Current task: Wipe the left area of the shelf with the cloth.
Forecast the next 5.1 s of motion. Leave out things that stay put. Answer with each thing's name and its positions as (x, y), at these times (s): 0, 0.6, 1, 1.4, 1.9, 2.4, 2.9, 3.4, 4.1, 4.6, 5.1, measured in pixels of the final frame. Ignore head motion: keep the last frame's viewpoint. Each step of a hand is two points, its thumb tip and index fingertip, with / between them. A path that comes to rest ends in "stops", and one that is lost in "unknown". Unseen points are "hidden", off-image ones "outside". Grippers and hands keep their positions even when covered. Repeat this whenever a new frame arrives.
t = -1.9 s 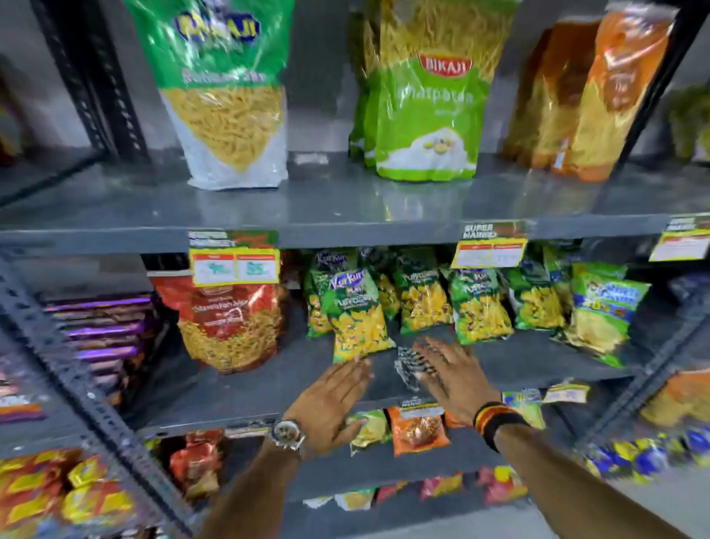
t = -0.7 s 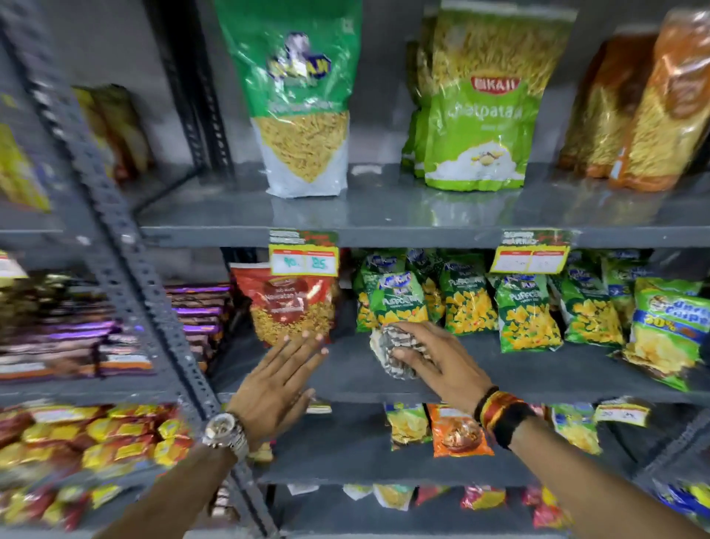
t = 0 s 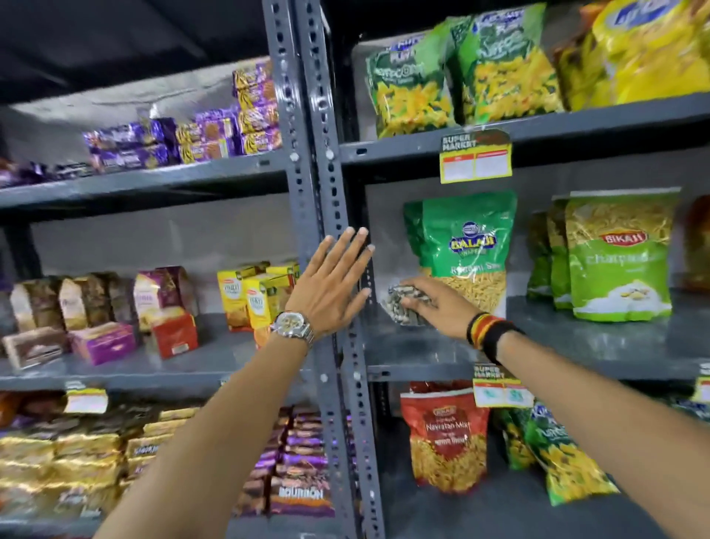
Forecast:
black and white checkered cloth: (405, 304) (374, 288) (373, 304) (374, 311) (371, 321) (378, 320) (395, 333) (380, 317) (385, 348) (422, 357) (446, 349)
right hand: (402, 299)/(401, 284) (375, 287)/(372, 282) (368, 302)/(369, 298) (378, 312)/(372, 307) (371, 322)/(362, 315) (385, 317)/(373, 311) (399, 332)/(387, 324) (383, 316)/(377, 311) (389, 345)/(379, 337) (426, 353)/(410, 346) (449, 343)/(435, 336)

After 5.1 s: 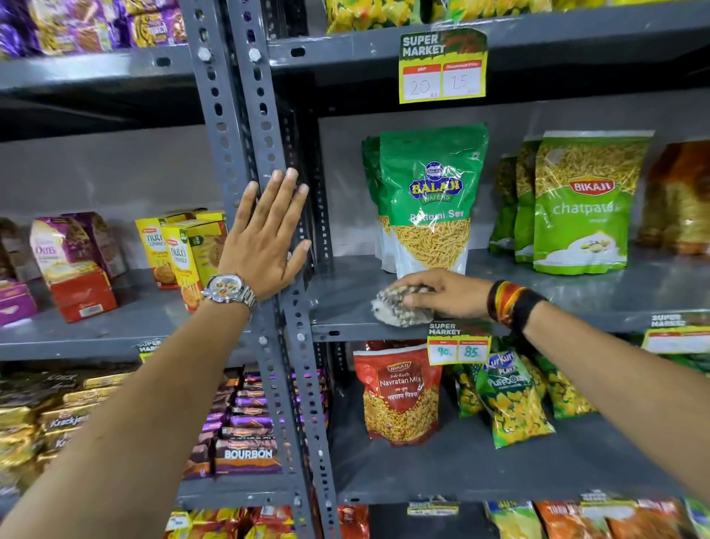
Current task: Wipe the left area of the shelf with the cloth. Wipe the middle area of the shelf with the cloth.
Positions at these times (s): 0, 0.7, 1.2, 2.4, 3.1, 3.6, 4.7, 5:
black and white checkered cloth: (401, 306) (484, 274) (457, 283) (487, 276) (504, 249) (457, 237) (485, 268) (544, 306)
left hand: (306, 236)/(296, 182) (348, 293)/(344, 244) (427, 330)/(402, 289) (430, 329)/(402, 291) (490, 327)/(467, 289) (479, 329)/(465, 289) stops
right hand: (404, 299)/(389, 291) (483, 269)/(472, 257) (460, 279)/(450, 273) (488, 270)/(482, 263) (511, 246)/(500, 238) (462, 236)/(448, 234) (491, 266)/(481, 257) (552, 300)/(529, 295)

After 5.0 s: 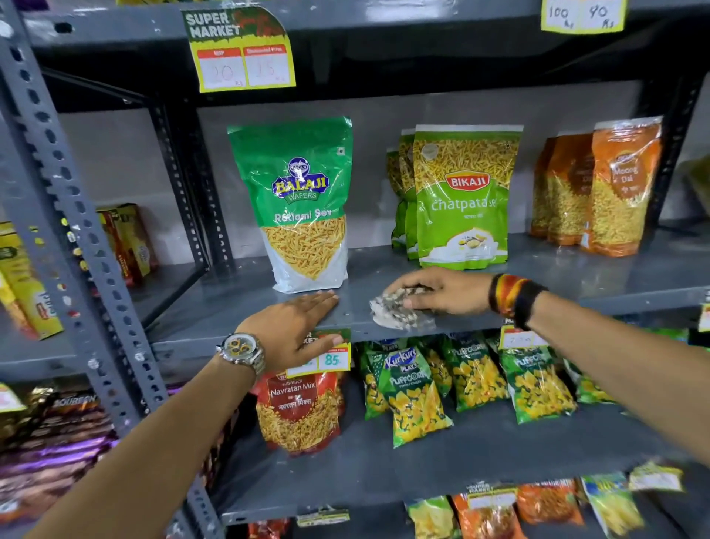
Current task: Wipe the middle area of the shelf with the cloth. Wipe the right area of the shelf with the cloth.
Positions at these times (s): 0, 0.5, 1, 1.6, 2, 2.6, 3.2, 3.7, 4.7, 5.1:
black and white checkered cloth: (399, 309) (367, 286) (464, 258) (454, 303) (468, 287) (488, 262) (562, 279) (595, 266) (623, 286) (619, 281)
left hand: (338, 336)/(336, 293) (340, 335)/(334, 293) (357, 333)/(348, 290) (395, 327)/(378, 289) (396, 329)/(380, 289) (497, 318)/(454, 278) (492, 318)/(452, 280) (497, 319)/(461, 276) (545, 316)/(503, 274) (548, 316)/(506, 272)
right hand: (404, 303)/(387, 298) (370, 282)/(358, 277) (469, 255)/(455, 248) (461, 298)/(445, 290) (472, 284)/(462, 277) (494, 257)/(480, 252) (569, 276)/(547, 267) (601, 263)/(579, 251) (632, 277)/(603, 272) (629, 275)/(601, 268)

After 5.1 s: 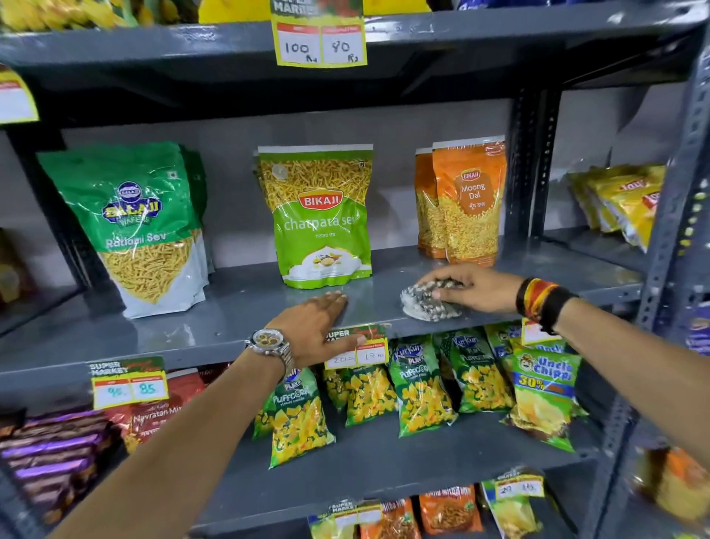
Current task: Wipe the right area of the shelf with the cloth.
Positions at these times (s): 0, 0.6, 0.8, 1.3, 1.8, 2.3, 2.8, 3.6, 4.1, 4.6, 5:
black and white checkered cloth: (429, 300) (378, 239) (375, 244) (388, 265) (418, 270) (422, 265) (400, 297) (486, 264) (534, 262) (556, 236) (518, 225)
left hand: (363, 336)/(345, 291) (377, 333)/(362, 286) (377, 333)/(363, 285) (379, 333)/(361, 289) (379, 333)/(362, 288) (378, 328)/(357, 287) (378, 334)/(362, 289) (488, 314)/(443, 275) (479, 315)/(442, 277) (517, 314)/(474, 277) (542, 307)/(502, 265)
right hand: (434, 294)/(418, 286) (385, 237)/(384, 237) (375, 244)/(369, 240) (388, 266)/(386, 259) (419, 268)/(418, 260) (424, 261)/(419, 250) (407, 292)/(391, 285) (492, 260)/(478, 254) (539, 261)/(524, 254) (562, 233)/(549, 226) (522, 222)/(516, 218)

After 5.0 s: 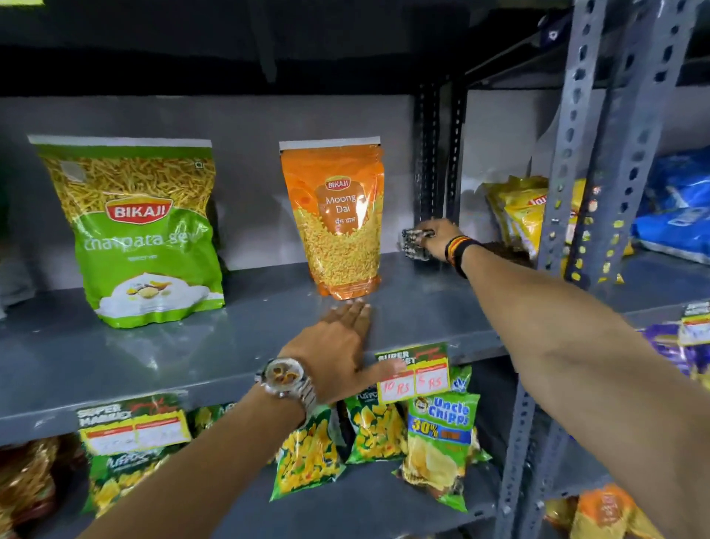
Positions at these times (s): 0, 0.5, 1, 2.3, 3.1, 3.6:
black and white checkered cloth: (415, 243) (404, 257) (425, 279) (398, 280) (443, 304) (397, 527)
left hand: (400, 361)/(370, 299) (400, 360)/(373, 297) (395, 364)/(367, 303) (364, 369)/(345, 305) (366, 372)/(342, 307) (274, 501)/(296, 409)
right hand: (417, 240)/(414, 234) (412, 257)/(404, 249) (428, 280)/(420, 264) (404, 277)/(396, 271) (449, 299)/(441, 297) (399, 522)/(394, 487)

